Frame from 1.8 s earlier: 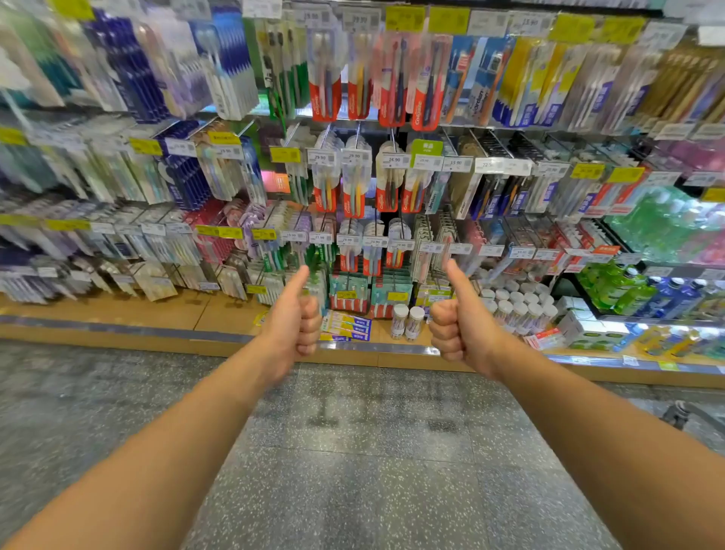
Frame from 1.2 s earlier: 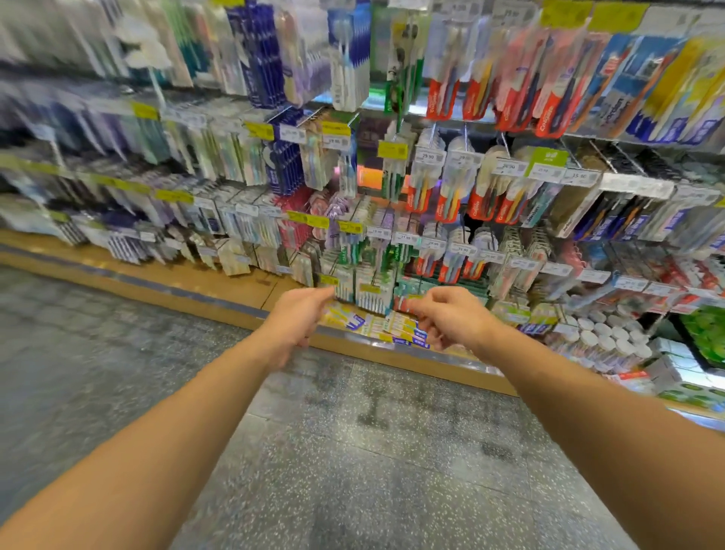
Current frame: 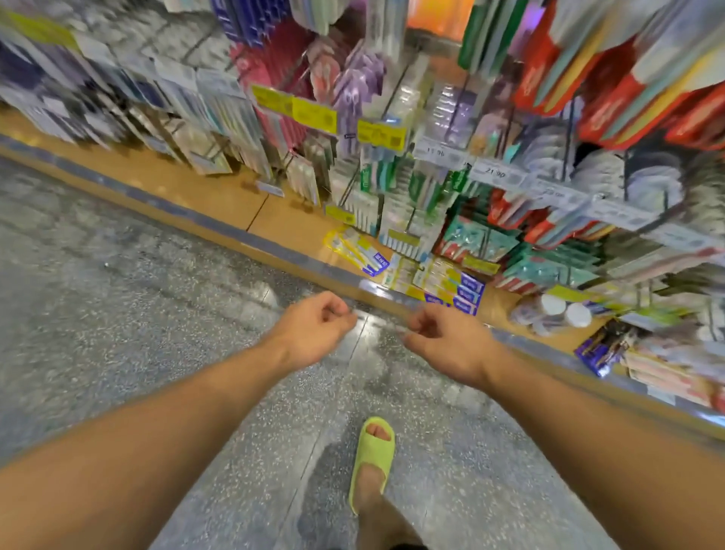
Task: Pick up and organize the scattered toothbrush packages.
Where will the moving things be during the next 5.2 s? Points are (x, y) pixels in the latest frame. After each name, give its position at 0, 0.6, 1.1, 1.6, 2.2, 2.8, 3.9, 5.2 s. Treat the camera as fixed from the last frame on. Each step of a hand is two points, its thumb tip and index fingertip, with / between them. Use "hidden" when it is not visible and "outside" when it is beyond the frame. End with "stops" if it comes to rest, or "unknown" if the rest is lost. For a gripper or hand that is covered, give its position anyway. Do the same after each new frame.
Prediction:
yellow and blue two-toothbrush pack: (360, 251) (360, 251) (360, 251) (354, 245) (355, 243) (384, 269) (394, 291) (370, 270)
yellow and blue two-toothbrush pack: (349, 255) (349, 255) (349, 255) (349, 255) (349, 255) (365, 272) (377, 294) hidden
left hand: (355, 312)/(352, 316) (326, 285)/(333, 283) (341, 262)/(343, 256) (345, 258)/(343, 265) (348, 260)/(341, 273) (372, 278)/(378, 274) (393, 293)/(398, 290) (374, 274)/(377, 272)
right hand: (403, 335)/(411, 334) (366, 292)/(369, 289) (366, 273)/(372, 265) (357, 267)/(369, 255) (349, 269)/(367, 251) (369, 281)/(377, 281) (380, 300)/(384, 289) (437, 306)/(445, 293)

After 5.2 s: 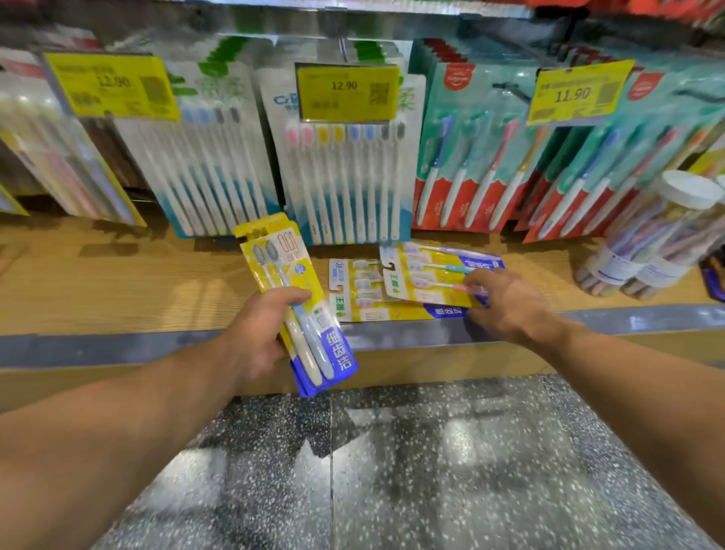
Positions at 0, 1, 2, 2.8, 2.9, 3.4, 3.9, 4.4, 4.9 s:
yellow and blue two-toothbrush pack: (298, 305) (319, 305) (305, 305) (316, 317) (307, 314) (355, 358) (375, 378) (406, 356) (517, 390)
yellow and blue two-toothbrush pack: hidden hidden hidden hidden hidden (322, 397) (331, 422) (367, 421) (427, 526)
stack of yellow and blue three-toothbrush packs: (431, 281) (411, 284) (409, 333) (412, 382) (409, 387) (406, 382) (418, 385) (447, 368) (534, 425)
left hand: (309, 295)/(315, 290) (330, 299)/(339, 291) (319, 295)/(323, 289) (338, 302)/(325, 296) (332, 301)/(319, 291) (370, 350)/(370, 347) (391, 369)/(387, 361) (426, 359)/(420, 347) (543, 393)/(544, 387)
right hand: (468, 314)/(465, 285) (443, 271)/(464, 283) (455, 314)/(455, 336) (431, 378)/(428, 387) (429, 394)/(422, 398) (421, 405)/(413, 398) (423, 412)/(407, 395) (448, 314)/(419, 344) (569, 379)/(532, 393)

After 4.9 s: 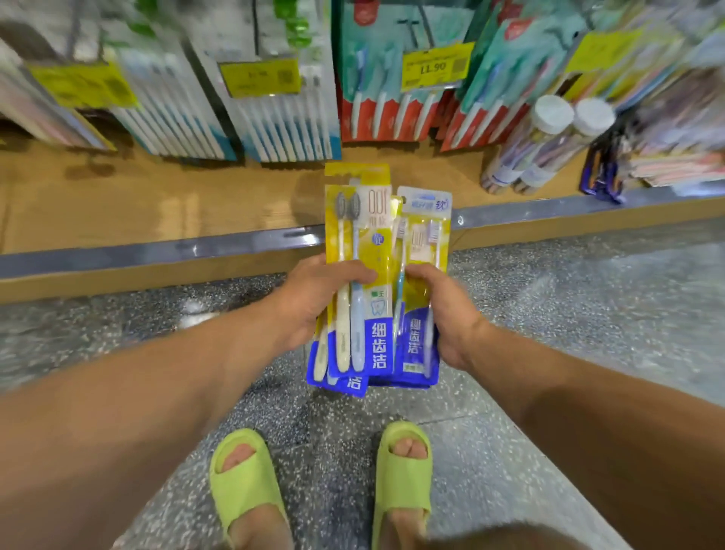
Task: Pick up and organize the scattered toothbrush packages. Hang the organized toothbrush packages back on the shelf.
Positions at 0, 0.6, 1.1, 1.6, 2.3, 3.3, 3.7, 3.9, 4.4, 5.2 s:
yellow and blue two-toothbrush pack: (360, 279) outside hidden hidden hidden hidden hidden hidden hidden hidden
yellow and blue two-toothbrush pack: (323, 335) outside hidden hidden hidden hidden hidden hidden hidden hidden
stack of yellow and blue three-toothbrush packs: (408, 289) (642, 141) hidden hidden hidden hidden hidden hidden hidden hidden
left hand: (372, 280)/(373, 277) outside/(453, 2) unknown
right hand: (400, 270)/(392, 275) outside/(680, 122) unknown

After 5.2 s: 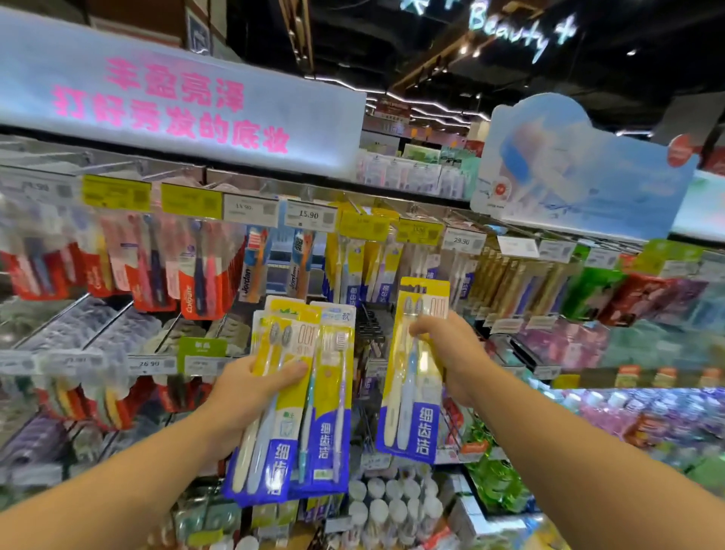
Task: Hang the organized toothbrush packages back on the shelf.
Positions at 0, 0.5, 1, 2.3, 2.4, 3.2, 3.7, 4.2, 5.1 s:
yellow and blue two-toothbrush pack: (415, 372) (407, 331) (414, 305) (410, 288) (407, 286) (395, 284) (392, 278) (395, 281) hidden
yellow and blue two-toothbrush pack: (272, 403) (306, 349) (316, 338) (339, 312) (340, 310) (336, 304) (337, 306) (347, 311) (375, 320)
stack of yellow and blue three-toothbrush packs: (319, 399) (340, 342) (346, 334) (367, 314) (368, 312) (363, 306) (364, 306) (375, 311) (348, 325)
left hand: (305, 365)/(303, 363) (321, 319)/(317, 319) (333, 310)/(323, 311) (359, 287)/(348, 290) (359, 288)/(353, 290) (352, 281)/(345, 282) (352, 281)/(344, 282) (361, 287)/(353, 286) (362, 271)/(369, 293)
right hand: (410, 331)/(407, 318) (408, 309)/(396, 304) (411, 282)/(406, 271) (412, 243)/(410, 256) (412, 244)/(413, 258) (404, 247)/(404, 244) (385, 260)/(394, 249) (398, 250)/(392, 255) (378, 277)/(378, 281)

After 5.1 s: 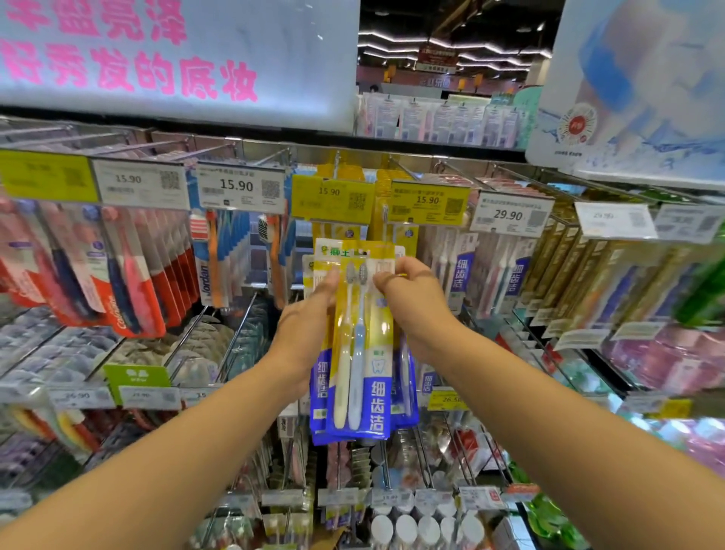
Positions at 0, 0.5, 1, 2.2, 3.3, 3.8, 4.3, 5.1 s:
yellow and blue two-toothbrush pack: (365, 342) (423, 329) (430, 304) (417, 272) (406, 274) (397, 243) stops
stack of yellow and blue three-toothbrush packs: (323, 352) (339, 336) (336, 333) (332, 330) (331, 331) (352, 343) (388, 349) (420, 465)
left hand: (342, 268)/(359, 299) (318, 268)/(344, 298) (302, 260)/(338, 299) (302, 259)/(329, 297) (307, 295)/(326, 306) (325, 331)/(324, 321) (369, 322)/(371, 314) (374, 433)/(388, 418)
right hand: (373, 275)/(374, 279) (424, 243)/(417, 254) (430, 224)/(433, 232) (417, 215)/(439, 195) (423, 232)/(438, 240) (404, 268)/(374, 282) (444, 274)/(406, 294) (472, 417)/(435, 420)

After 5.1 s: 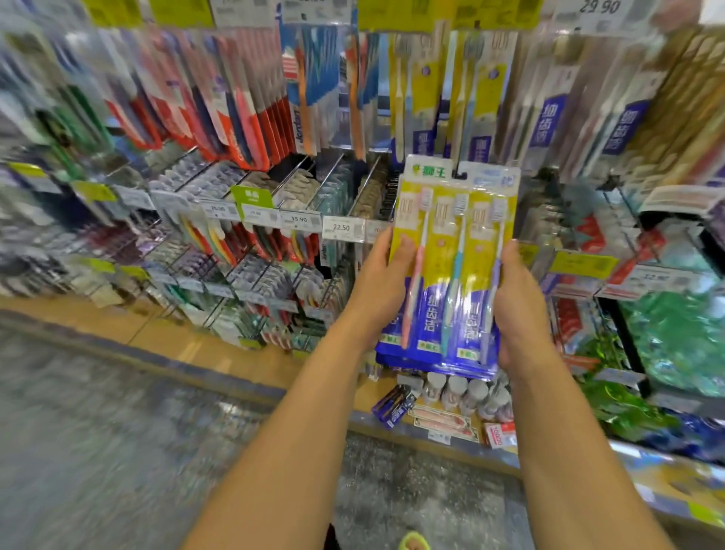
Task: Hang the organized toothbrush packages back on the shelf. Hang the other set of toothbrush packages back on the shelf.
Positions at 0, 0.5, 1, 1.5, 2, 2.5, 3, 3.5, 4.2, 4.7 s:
stack of yellow and blue three-toothbrush packs: (449, 270) (339, 386) outside outside outside outside outside outside outside (318, 509)
left hand: (412, 236)/(424, 223) (289, 358)/(314, 338) outside outside outside outside outside outside (224, 521)/(241, 496) (315, 449)/(315, 436)
right hand: (507, 242)/(473, 245) (392, 357)/(365, 363) outside outside outside outside outside outside (271, 539)/(292, 522) (351, 443)/(361, 436)

